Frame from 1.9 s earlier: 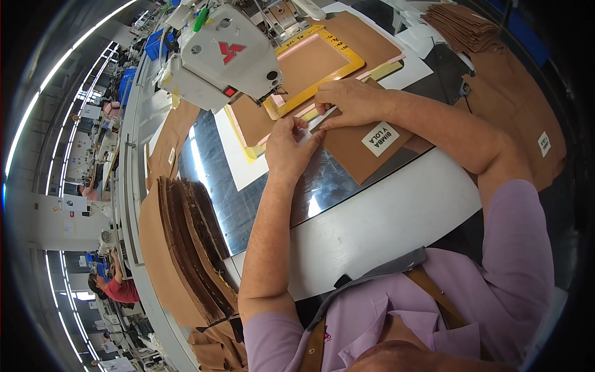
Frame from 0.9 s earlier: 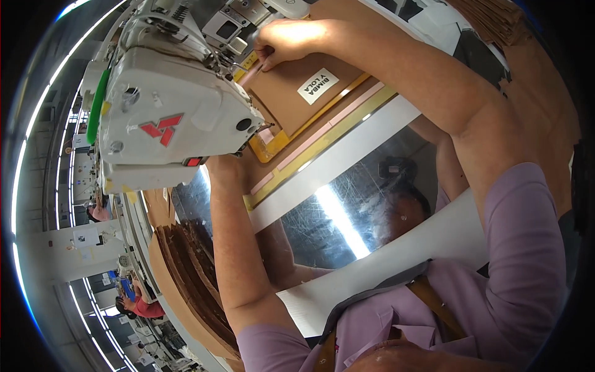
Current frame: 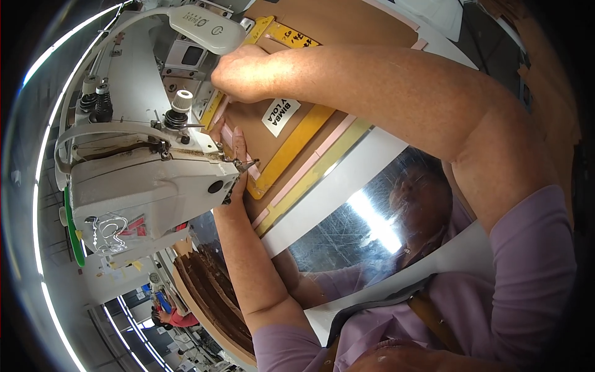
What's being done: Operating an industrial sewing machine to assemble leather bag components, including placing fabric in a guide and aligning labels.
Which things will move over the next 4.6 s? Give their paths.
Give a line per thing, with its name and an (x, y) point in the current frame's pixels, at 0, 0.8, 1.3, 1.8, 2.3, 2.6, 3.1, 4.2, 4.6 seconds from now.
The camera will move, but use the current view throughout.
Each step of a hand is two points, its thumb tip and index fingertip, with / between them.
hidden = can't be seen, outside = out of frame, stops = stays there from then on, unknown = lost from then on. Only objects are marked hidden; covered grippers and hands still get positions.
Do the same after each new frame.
small brown pocket piece with BIMBA Y LOLA label: (265, 116) (275, 100) (274, 99) (275, 99) (278, 99) (271, 127) (274, 140) stops
left hand: (236, 131)/(223, 118) (256, 129)/(226, 117) (256, 127)/(227, 115) (257, 126)/(228, 115) (256, 127)/(229, 116) (228, 128)/(223, 113) (251, 170)/(237, 156) (289, 181)/(261, 161) (292, 186)/(263, 164)
right hand: (237, 100)/(234, 90) (271, 40)/(268, 25) (280, 38)/(278, 25) (260, 28)/(260, 28) (225, 44)/(226, 44) (247, 119)/(239, 108) (248, 136)/(238, 113) (250, 138)/(234, 111) (254, 142)/(235, 113)

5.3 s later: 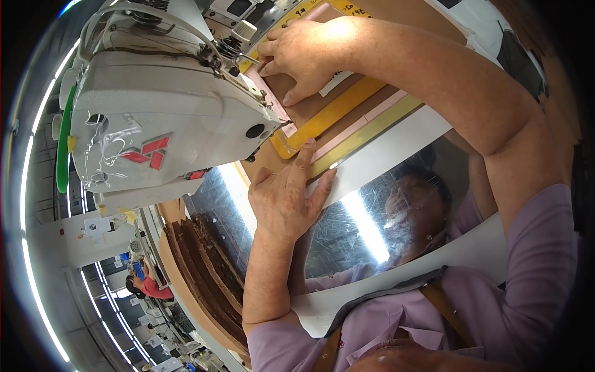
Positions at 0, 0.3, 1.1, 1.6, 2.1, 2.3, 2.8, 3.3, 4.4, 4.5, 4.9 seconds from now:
small brown pocket piece with BIMBA Y LOLA label: (311, 104) (313, 103) (315, 103) (312, 101) (313, 101) (318, 105) (336, 131) (350, 156) (351, 145) (348, 145) (341, 146)
large brown bag panel: (358, 112) (358, 112) (358, 112) (357, 103) (362, 108) (373, 118) (388, 148) (404, 182) (402, 200) (401, 199) (396, 205)
yellow rectangular guide frame: (316, 79) (317, 78) (317, 79) (314, 75) (321, 75) (332, 79) (344, 99) (358, 124) (361, 136) (360, 135) (352, 139)
left hand: (328, 170)/(307, 136) (344, 160)/(302, 117) (352, 146)/(297, 117) (345, 142)/(294, 112) (351, 148)/(304, 118) (356, 160)/(312, 127) (372, 205)/(331, 151) (382, 235)/(352, 184) (354, 189)/(315, 135) (352, 190)/(315, 137) (343, 193)/(309, 141)
right hand: (288, 99)/(268, 70) (289, 101)/(270, 71) (292, 104)/(268, 70) (288, 102)/(265, 69) (285, 96)/(267, 71) (288, 96)/(271, 74) (307, 114)/(289, 89) (319, 133)/(304, 107) (368, 148)/(343, 93) (366, 148)/(341, 92) (362, 150)/(337, 95)

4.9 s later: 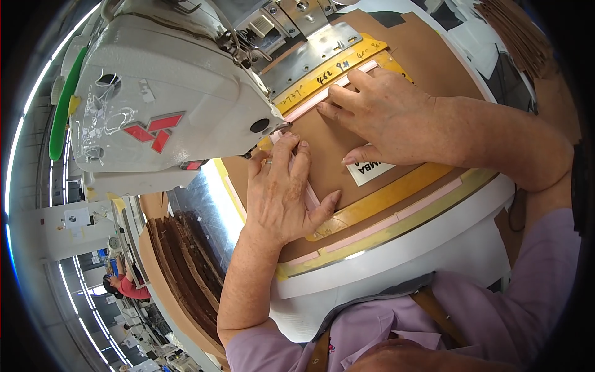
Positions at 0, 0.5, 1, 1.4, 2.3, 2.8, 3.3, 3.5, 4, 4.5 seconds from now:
small brown pocket piece with BIMBA Y LOLA label: (335, 151) (336, 149) (312, 163) (296, 171) (318, 157) (313, 155) (319, 171) (319, 174) (296, 140) (286, 137)
large brown bag panel: (386, 209) (383, 217) (370, 221) (406, 184) (403, 185) (403, 190) (361, 100) (359, 99) (355, 87) (345, 72)
yellow rectangular guide frame: (346, 144) (346, 146) (314, 162) (297, 170) (299, 165) (296, 169) (294, 170) (292, 174) (289, 171) (281, 153)
left hand: (333, 197)/(303, 144) (321, 199)/(300, 142) (295, 205)/(266, 160) (283, 203)/(250, 166) (319, 156)/(307, 117) (324, 157)/(306, 113) (327, 185)/(317, 135) (329, 190)/(317, 135) (332, 191)/(324, 142) (327, 180)/(319, 140)
right hand: (354, 156)/(335, 101) (369, 150)/(352, 96) (363, 162)/(345, 106) (352, 173)/(335, 120) (350, 174)/(329, 123) (358, 178)/(342, 145) (376, 218)/(370, 200) (374, 221)/(368, 201) (373, 205)/(363, 188) (365, 188)/(346, 162)

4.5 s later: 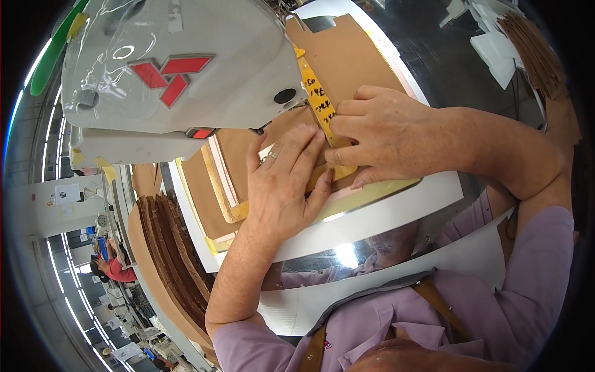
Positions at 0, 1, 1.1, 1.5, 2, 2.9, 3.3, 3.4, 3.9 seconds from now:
small brown pocket piece with BIMBA Y LOLA label: (284, 128) (243, 136) (236, 137) (243, 131) (247, 113) (247, 113) (332, 52) (345, 63) (410, 194)
large brown bag panel: (349, 70) (331, 50) (326, 45) (326, 43) (319, 47) (354, 68) (358, 82) (363, 101) (387, 210)
yellow rectangular guide frame: (277, 144) (263, 119) (257, 120) (256, 119) (343, 58) stops
left hand: (320, 174)/(316, 134) (320, 237)/(291, 193) (326, 260)/(291, 218) (336, 257)/(300, 223) (322, 243)/(298, 214) (267, 132)/(241, 121) (255, 141)/(255, 149) (261, 166)/(261, 170) (343, 299)/(302, 286)
right hand: (357, 186)/(340, 158) (339, 129)/(324, 94) (336, 130)/(321, 95) (332, 127)/(325, 101) (341, 83)/(350, 31) (422, 44)/(421, 22) (439, 45)/(430, 41) (452, 49)/(447, 47) (478, 203)/(492, 162)

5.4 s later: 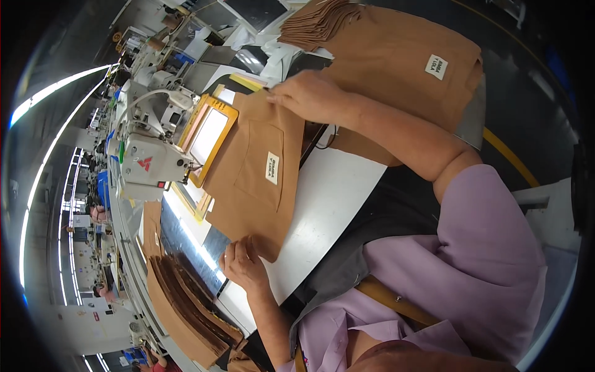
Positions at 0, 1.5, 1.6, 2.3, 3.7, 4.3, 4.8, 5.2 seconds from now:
small brown pocket piece with BIMBA Y LOLA label: (262, 166) (427, 62) stops
large brown bag panel: (258, 179) (392, 62) stops
thin strip of tape: hidden hidden hidden (235, 188) (218, 164) (224, 160) (226, 158) (229, 156)
left hand: (248, 241)/(244, 236) (278, 225)/(275, 223) (279, 224)/(276, 222) (230, 187)/(239, 180) (207, 183)/(202, 183) (241, 180)/(218, 172) (244, 177)/(217, 168) (243, 174)/(218, 167)
right hand: (278, 105)/(282, 104) (285, 53)/(286, 50) (287, 50)/(287, 48) (241, 187)/(236, 182) (232, 156)/(234, 146) (240, 154)/(232, 142) (247, 173)/(238, 147) (245, 157)/(241, 130)

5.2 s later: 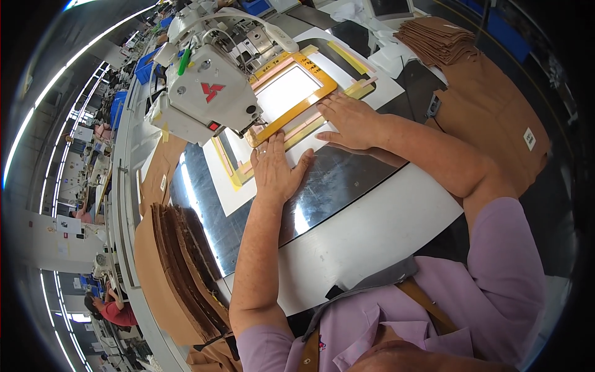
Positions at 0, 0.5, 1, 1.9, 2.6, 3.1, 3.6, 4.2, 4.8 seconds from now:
left hand: (311, 153)/(279, 133) (307, 153)/(276, 135) (310, 148)/(280, 126) (309, 147)/(279, 128) (284, 150)/(254, 142) (289, 186)/(259, 166) unknown
right hand: (319, 136)/(322, 104) (319, 139)/(319, 107) (320, 131)/(324, 99) (318, 127)/(321, 99) (318, 109)/(336, 78) (354, 65)/(357, 58) (443, 31)/(446, 32) (441, 30)/(444, 25) (428, 33)/(425, 23)

